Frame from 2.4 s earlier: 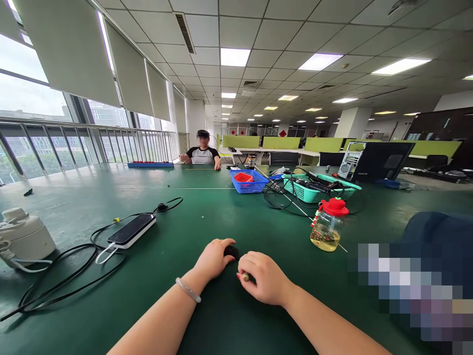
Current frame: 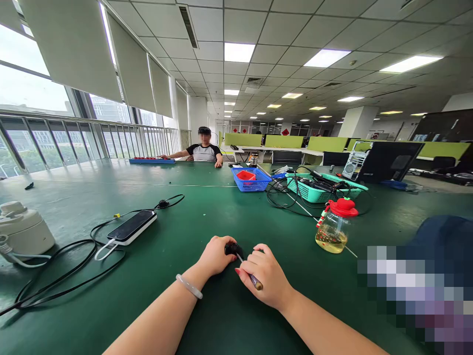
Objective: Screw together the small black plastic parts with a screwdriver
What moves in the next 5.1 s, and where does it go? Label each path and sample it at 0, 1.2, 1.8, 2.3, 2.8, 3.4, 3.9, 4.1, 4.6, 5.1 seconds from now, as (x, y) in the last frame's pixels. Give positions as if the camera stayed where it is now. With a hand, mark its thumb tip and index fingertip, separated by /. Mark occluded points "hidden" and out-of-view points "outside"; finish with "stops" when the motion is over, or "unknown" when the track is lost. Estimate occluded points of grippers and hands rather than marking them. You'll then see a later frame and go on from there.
small screwdriver: (250, 273) (251, 271) (252, 275) (251, 272) (257, 259) (263, 247) stops
right hand: (241, 266)/(245, 278) (243, 265)/(248, 277) (242, 271)/(246, 281) (241, 270)/(245, 279) (249, 254)/(250, 266) (262, 235)/(256, 250) (257, 239)/(254, 249) (256, 240)/(255, 251) (259, 239)/(255, 246) (256, 243)/(254, 243)

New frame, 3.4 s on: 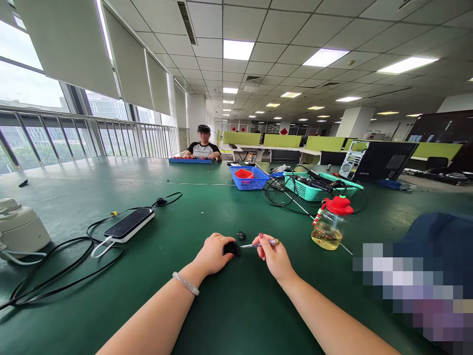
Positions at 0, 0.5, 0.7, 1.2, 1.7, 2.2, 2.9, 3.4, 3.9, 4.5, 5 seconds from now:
small screwdriver: (260, 244) (258, 244) (258, 245) (259, 242) (257, 244) (245, 253) (250, 244) (256, 238) (257, 234) (255, 236) (254, 237)
left hand: (232, 256)/(237, 241) (232, 257)/(238, 242) (231, 257)/(239, 242) (231, 257)/(236, 240) (232, 257)/(236, 240) (234, 259)/(239, 243) (233, 258)/(239, 243) (222, 241)/(232, 230) (219, 247)/(223, 243) (224, 244)/(228, 237) (237, 251)/(241, 239)
right hand: (259, 233)/(254, 247) (254, 236)/(252, 246) (254, 238)/(253, 248) (257, 236)/(253, 243) (254, 240)/(252, 240) (244, 256)/(238, 245) (250, 244)/(247, 239) (259, 241)/(254, 240) (258, 235)/(255, 235) stops

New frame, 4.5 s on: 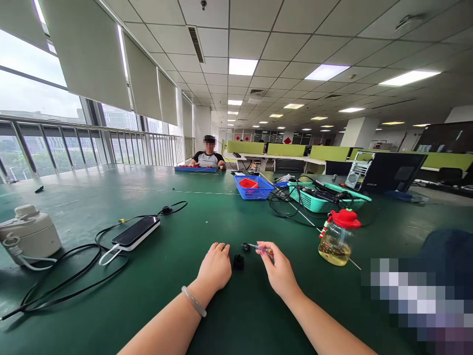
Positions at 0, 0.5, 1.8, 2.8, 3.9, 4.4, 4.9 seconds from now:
small screwdriver: (261, 248) (259, 249) (261, 250) (257, 251) (257, 251) (253, 254) (266, 249)
small round black plastic part: (246, 248) (246, 248) (243, 253) (243, 255) (243, 256) (239, 258) hidden
left hand: (229, 255)/(233, 248) (242, 264)/(246, 251) (237, 262)/(240, 252) (231, 263)/(239, 254) (232, 261)/(237, 254) (240, 263)/(238, 248) (238, 264)/(238, 260)
right hand: (261, 248)/(258, 248) (260, 249)/(256, 247) (265, 248)/(261, 249) (261, 249)/(257, 249) (260, 250)/(256, 249) (258, 253)/(254, 253) (271, 245)/(267, 247)

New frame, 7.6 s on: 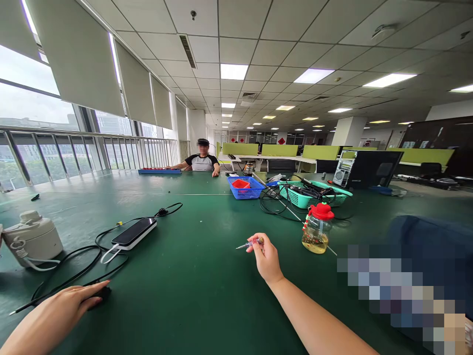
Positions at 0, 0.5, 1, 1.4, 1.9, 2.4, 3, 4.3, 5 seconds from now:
small screwdriver: (250, 244) (250, 245) (250, 245) (249, 244) (257, 248) (253, 254) (255, 250) (239, 271) (245, 263)
black plastic housing: (103, 293) (101, 297) (101, 297) (102, 293) (104, 294) (184, 271) (232, 256) (227, 256) (226, 256)
right hand: (255, 239)/(251, 241) (254, 239)/(251, 241) (255, 240)/(251, 242) (254, 239)/(252, 241) (269, 234)/(269, 239) (261, 233)/(260, 238) (258, 236)/(257, 245) (235, 271)/(233, 279) (242, 260)/(238, 269)

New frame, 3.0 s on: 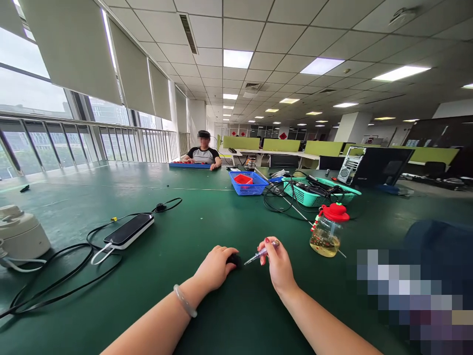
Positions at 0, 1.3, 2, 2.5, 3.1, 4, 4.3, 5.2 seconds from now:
small screwdriver: (261, 253) (244, 279) (251, 269) (252, 270) (252, 257) (255, 254) (259, 257) (245, 269)
right hand: (265, 239)/(263, 248) (240, 279)/(238, 288) (247, 266)/(242, 275) (249, 265)/(245, 274) (252, 255)/(248, 261) (254, 241)/(251, 255) (260, 242)/(256, 259) (239, 265)/(240, 276)

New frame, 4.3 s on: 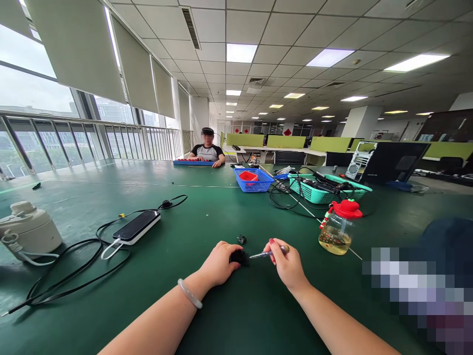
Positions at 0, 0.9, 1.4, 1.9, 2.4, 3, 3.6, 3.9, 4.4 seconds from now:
small screwdriver: (268, 253) (254, 265) (259, 255) (264, 249) (269, 247) (268, 247) (267, 249) stops
right hand: (268, 239)/(265, 255) (248, 261)/(249, 273) (256, 245)/(253, 259) (269, 238)/(262, 251) (277, 235)/(268, 249) (278, 235)/(268, 247) (274, 235)/(267, 250) (275, 236)/(266, 250) (269, 236)/(262, 251)

